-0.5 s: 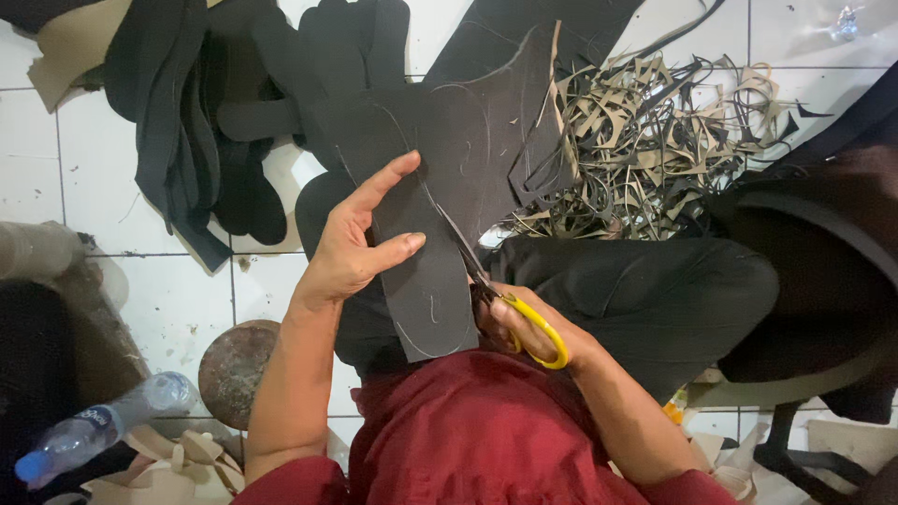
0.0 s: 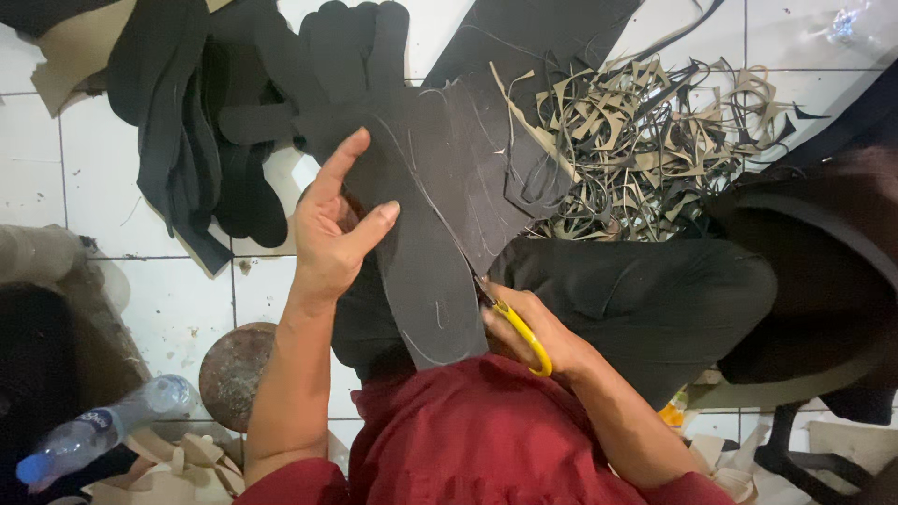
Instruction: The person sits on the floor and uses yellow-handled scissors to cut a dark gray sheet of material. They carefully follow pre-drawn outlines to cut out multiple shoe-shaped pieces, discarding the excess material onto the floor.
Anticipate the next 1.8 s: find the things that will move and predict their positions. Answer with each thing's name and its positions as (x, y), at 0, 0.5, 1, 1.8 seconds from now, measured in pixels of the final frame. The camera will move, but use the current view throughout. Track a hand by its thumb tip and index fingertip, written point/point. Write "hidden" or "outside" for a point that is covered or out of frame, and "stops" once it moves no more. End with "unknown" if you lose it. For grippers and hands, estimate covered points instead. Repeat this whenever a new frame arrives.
yellow-handled scissors: (505, 311) (511, 329) (503, 317) (510, 285)
dark gray shoe-shaped piece: hidden (432, 267) (445, 294) (403, 252)
left hand: (398, 213)/(370, 142) (411, 230)/(383, 164) (418, 252)/(389, 175) (386, 225)/(364, 189)
right hand: (482, 319)/(488, 330) (466, 297)/(456, 305) (461, 313)/(446, 293) (486, 297)/(481, 294)

